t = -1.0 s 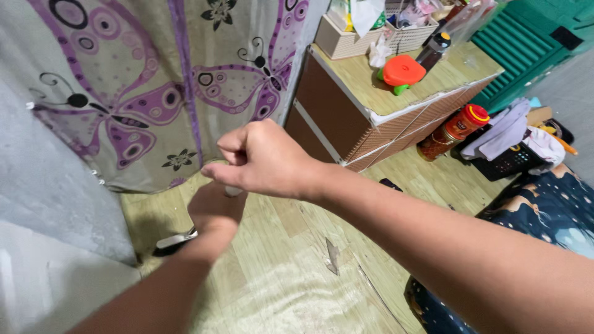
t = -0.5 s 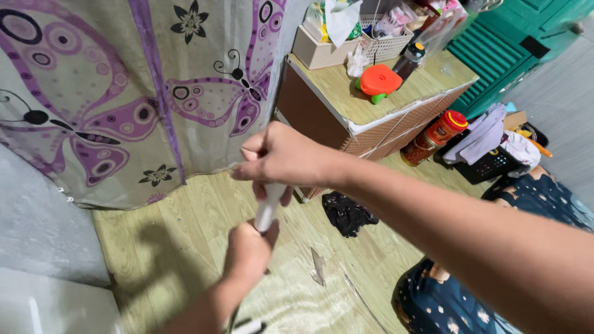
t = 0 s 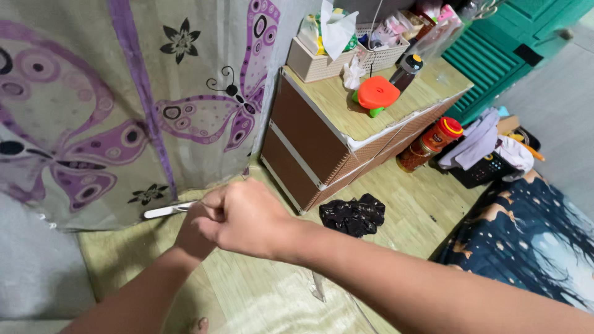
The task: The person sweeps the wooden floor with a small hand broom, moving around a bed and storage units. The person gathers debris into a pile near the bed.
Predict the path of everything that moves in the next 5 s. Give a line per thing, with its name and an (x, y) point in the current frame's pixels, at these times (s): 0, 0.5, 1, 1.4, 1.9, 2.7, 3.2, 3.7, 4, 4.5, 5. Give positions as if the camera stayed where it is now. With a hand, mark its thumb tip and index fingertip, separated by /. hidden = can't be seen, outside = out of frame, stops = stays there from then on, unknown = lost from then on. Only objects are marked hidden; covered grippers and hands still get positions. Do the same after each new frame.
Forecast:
white long-handled broom: (186, 210) (206, 204) (226, 145) (196, 194) (234, 131) (214, 163) (323, 193) (334, 217) (336, 178) (270, 142) (249, 107)
left hand: (237, 207)/(231, 208) (223, 214)/(217, 221) (234, 165)/(229, 173) (206, 218)/(204, 219) (239, 152)/(242, 161) (240, 164)/(238, 169) (361, 207)/(364, 198) (326, 231)/(332, 233) (336, 194)/(334, 197) (300, 171)/(304, 172) (287, 134)/(288, 132)
right hand: (201, 217)/(224, 221) (186, 155)/(202, 154) (214, 86)/(229, 89) (197, 160)/(212, 159) (219, 50)/(238, 60) (209, 110)/(231, 121) (341, 154)/(357, 164) (357, 189)/(373, 203) (354, 145)/(369, 162) (280, 126)/(294, 136) (266, 80)/(275, 90)

